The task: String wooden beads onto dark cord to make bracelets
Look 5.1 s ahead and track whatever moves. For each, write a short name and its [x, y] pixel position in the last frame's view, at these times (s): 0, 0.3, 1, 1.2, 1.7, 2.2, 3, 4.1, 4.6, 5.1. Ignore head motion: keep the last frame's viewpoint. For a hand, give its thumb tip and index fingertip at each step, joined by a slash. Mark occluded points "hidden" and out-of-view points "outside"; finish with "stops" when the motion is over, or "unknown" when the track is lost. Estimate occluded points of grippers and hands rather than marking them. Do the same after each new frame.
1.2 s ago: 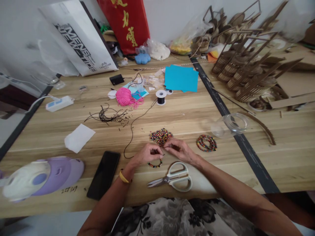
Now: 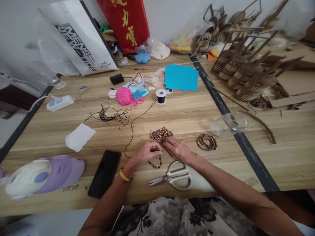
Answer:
right hand: [165, 148]/[164, 148] [165, 148]/[163, 148] [164, 149]/[164, 151] [164, 150]/[163, 151] [164, 152]/[163, 152] [163, 152]/[164, 153] [164, 152]/[162, 154] [168, 144]/[167, 143] [171, 140]/[171, 141] [170, 145]/[168, 146]

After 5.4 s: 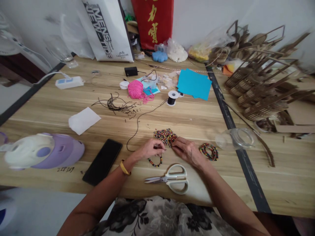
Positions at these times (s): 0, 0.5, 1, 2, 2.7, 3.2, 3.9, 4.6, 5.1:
right hand: [174, 148]/[171, 149] [173, 148]/[171, 149] [171, 149]/[169, 150] [167, 151]/[165, 151] stops

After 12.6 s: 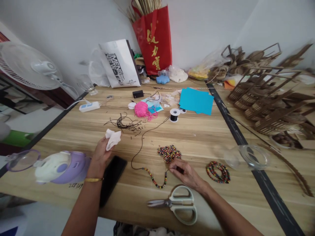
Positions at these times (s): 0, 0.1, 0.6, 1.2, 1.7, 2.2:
white paper tissue: [113, 138] [111, 139] [111, 142] [112, 143] [106, 145] [106, 145]
left hand: [115, 137]/[114, 135] [115, 138]/[114, 136] [111, 138]/[108, 137] [110, 140]/[101, 129] [168, 167]/[170, 161] [172, 171]/[168, 170]

